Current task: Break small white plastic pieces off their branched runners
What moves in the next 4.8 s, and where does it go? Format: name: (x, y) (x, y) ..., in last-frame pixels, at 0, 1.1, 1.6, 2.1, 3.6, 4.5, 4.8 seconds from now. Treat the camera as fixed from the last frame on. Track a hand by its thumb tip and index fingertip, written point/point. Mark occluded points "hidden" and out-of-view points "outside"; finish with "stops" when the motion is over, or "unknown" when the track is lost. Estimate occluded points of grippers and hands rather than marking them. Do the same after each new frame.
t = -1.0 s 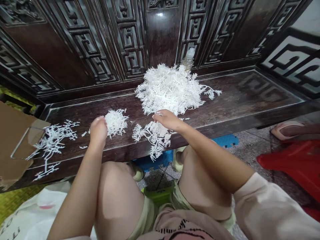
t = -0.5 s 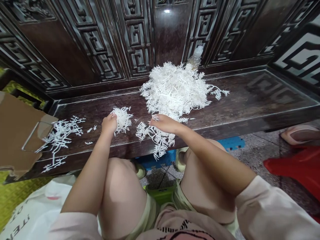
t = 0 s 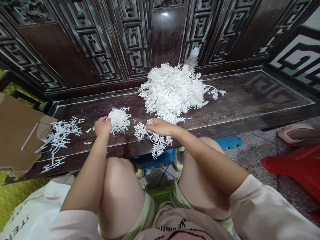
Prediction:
white branched plastic runner with sprigs: (155, 137) (157, 135) (156, 135) (165, 129) (159, 134) (158, 138) (159, 137)
left hand: (111, 118)/(108, 116) (146, 119)/(143, 125) (143, 113)/(138, 123) (114, 122)/(113, 129) (115, 120)/(112, 115) (141, 115)/(140, 115) (144, 117)/(142, 119)
right hand: (147, 127)/(150, 131) (145, 119)/(149, 125) (147, 118)/(147, 124) (163, 109)/(162, 114) (154, 117)/(152, 115) (146, 122)/(148, 125) (145, 124)/(148, 129)

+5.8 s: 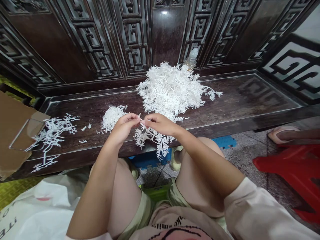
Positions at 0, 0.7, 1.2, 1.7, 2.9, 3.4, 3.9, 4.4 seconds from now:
left hand: (140, 119)/(140, 120) (115, 109)/(116, 113) (142, 121)/(145, 120) (147, 117)/(145, 126) (135, 112)/(131, 122) (108, 111)/(112, 115) (112, 116)/(112, 115) (144, 129)/(146, 119)
right hand: (142, 122)/(147, 129) (144, 129)/(146, 135) (143, 122)/(143, 129) (146, 120)/(148, 127) (148, 118)/(153, 122) (152, 113)/(151, 117) (154, 113)/(152, 118) (155, 107)/(150, 110)

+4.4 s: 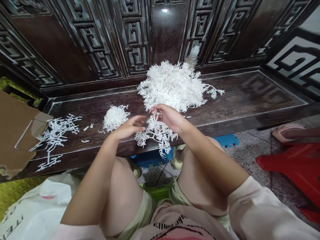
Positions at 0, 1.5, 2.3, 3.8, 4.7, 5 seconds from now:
white branched plastic runner with sprigs: (158, 132) (158, 131) (157, 131) (154, 131) (159, 131) (163, 121)
left hand: (146, 128)/(147, 118) (151, 118)/(151, 116) (146, 115)/(144, 117) (148, 116)/(148, 119) (151, 120)/(149, 124) (167, 131)/(164, 137)
right hand: (156, 106)/(151, 109) (150, 113)/(150, 112) (149, 117)/(151, 117) (148, 116)/(149, 116) (150, 116)/(150, 117) (164, 103)/(164, 104)

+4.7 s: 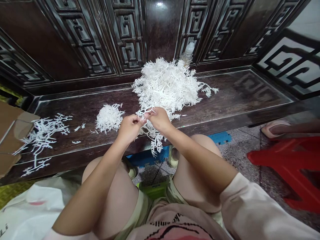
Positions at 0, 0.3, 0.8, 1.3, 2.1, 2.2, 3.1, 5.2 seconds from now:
white branched plastic runner with sprigs: (154, 130) (158, 120) (153, 128) (152, 130) (151, 129) (150, 129) (150, 130) (149, 133)
left hand: (145, 119)/(143, 123) (162, 131)/(159, 137) (119, 112)/(117, 114) unknown
right hand: (145, 115)/(145, 116) (159, 101)/(159, 102) (149, 109)/(153, 111) (145, 113)/(147, 114) (141, 112)/(142, 115) (140, 113)/(141, 116) (142, 111)/(144, 114) (141, 118)/(143, 120)

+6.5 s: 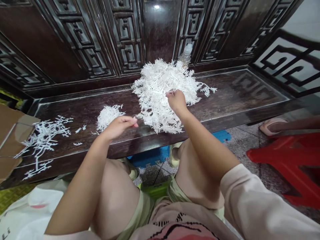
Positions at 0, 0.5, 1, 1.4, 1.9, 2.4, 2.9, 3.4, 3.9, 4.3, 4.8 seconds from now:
white branched plastic runner with sprigs: (161, 115) (155, 128) (155, 129) (154, 129) (154, 129) (154, 130) (153, 130) (153, 129) (153, 130) (154, 130) (155, 127)
left hand: (137, 119)/(137, 125) (118, 111)/(120, 117) (145, 117)/(146, 117) (143, 117)/(143, 117) (141, 114)/(141, 119) (145, 116)/(143, 121) (138, 109)/(141, 116) (144, 116)/(141, 120) (147, 118)/(143, 121) (149, 122)/(145, 124) (119, 114)/(118, 117)
right hand: (165, 96)/(165, 98) (144, 114)/(147, 118) (141, 113)/(141, 115) (143, 111)/(143, 114) (145, 111)/(144, 113) (146, 109)/(146, 113) (143, 111)/(143, 114) (145, 109)/(145, 112) (147, 111)/(147, 112) (148, 110)/(148, 111) (152, 105)/(156, 107)

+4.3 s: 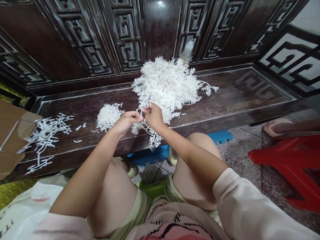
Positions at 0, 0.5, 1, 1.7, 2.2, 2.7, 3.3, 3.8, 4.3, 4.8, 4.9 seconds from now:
white branched plastic runner with sprigs: (150, 129) (152, 126) (151, 127) (146, 118) (132, 114) (142, 118) (144, 119) (145, 122) (148, 120) (147, 127) (146, 127)
left hand: (145, 121)/(141, 123) (116, 113)/(115, 115) (126, 116)/(124, 115) (139, 113)/(138, 118) (137, 113)/(129, 114) (139, 114)/(140, 116) (143, 117)/(145, 117) (144, 118)/(147, 120) (149, 124)/(149, 118) (130, 119)/(133, 123) (120, 113)/(124, 116)
right hand: (145, 108)/(145, 110) (149, 103)/(153, 106) (144, 107)/(147, 108) (155, 97)/(154, 99) (139, 119)/(142, 116) (136, 110)/(141, 112) (148, 94)/(145, 101) (146, 104)/(146, 98) (151, 95)/(153, 98) (145, 103)/(150, 107) (142, 108)/(147, 112)

